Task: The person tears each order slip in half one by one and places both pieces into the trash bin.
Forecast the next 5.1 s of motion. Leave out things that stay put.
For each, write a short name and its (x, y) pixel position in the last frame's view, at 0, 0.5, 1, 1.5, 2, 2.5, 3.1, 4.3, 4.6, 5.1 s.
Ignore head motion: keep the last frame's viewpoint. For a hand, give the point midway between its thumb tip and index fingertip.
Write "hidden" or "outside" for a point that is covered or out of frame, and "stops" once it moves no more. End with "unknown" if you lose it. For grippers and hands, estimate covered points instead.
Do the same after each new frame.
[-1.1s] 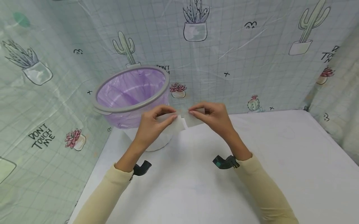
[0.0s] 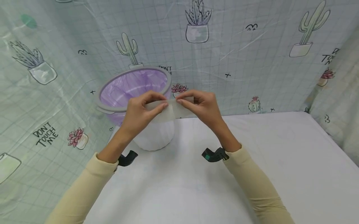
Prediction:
white paper slip half: (163, 112) (159, 106) (146, 94) (143, 88) (130, 76) (122, 67) (122, 69) (123, 91) hidden hidden
white paper slip half: (184, 109) (179, 103) (172, 93) (172, 91) (167, 76) (154, 67) (151, 65) (148, 88) hidden hidden
left hand: (165, 103) (161, 97) (151, 85) (148, 79) (137, 66) (128, 57) (128, 58) (128, 66) stops
right hand: (177, 101) (175, 96) (167, 86) (164, 82) (158, 65) (143, 56) (140, 56) (134, 61) (137, 61) (146, 55)

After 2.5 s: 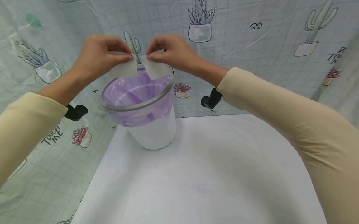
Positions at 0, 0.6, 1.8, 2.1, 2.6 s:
white paper slip half: (125, 66) (125, 69) (126, 90) hidden hidden
white paper slip half: (156, 66) (154, 65) (150, 87) hidden hidden
left hand: (131, 56) (131, 58) (131, 65) stops
right hand: (146, 56) (142, 56) (136, 61) (140, 61) (149, 55)

